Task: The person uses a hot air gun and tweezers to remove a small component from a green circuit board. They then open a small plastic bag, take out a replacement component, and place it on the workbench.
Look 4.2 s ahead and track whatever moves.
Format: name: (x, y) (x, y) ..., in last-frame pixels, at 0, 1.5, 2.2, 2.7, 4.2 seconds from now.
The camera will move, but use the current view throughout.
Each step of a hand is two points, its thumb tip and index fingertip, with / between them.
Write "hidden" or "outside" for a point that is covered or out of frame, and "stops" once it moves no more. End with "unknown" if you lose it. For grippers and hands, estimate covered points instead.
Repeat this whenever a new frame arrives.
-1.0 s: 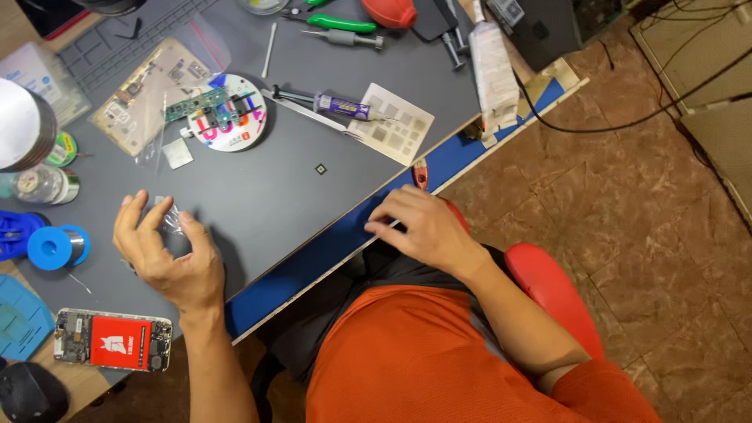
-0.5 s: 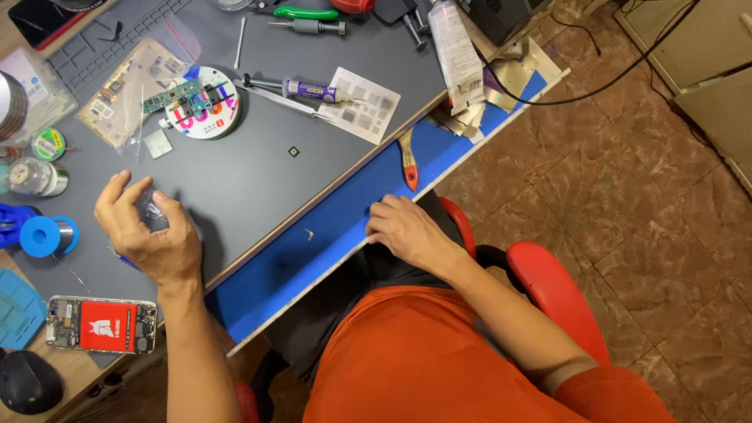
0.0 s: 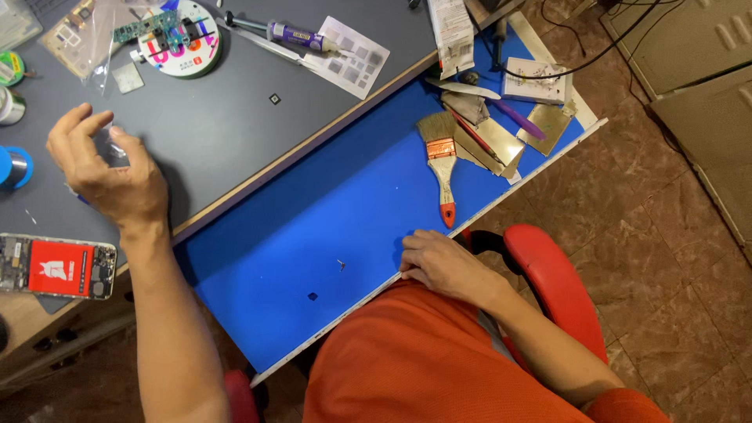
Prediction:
blue-lined desk drawer: (370, 206) (396, 191) (363, 138) (330, 155) (330, 155)
left hand: (113, 135)/(110, 119) (195, 149)/(153, 132) (171, 162)/(125, 130) (154, 177)/(110, 144) outside
right hand: (402, 276)/(406, 276) (411, 272)/(408, 267) (342, 175)/(341, 173) (277, 111)/(269, 97) (266, 101)/(268, 97)

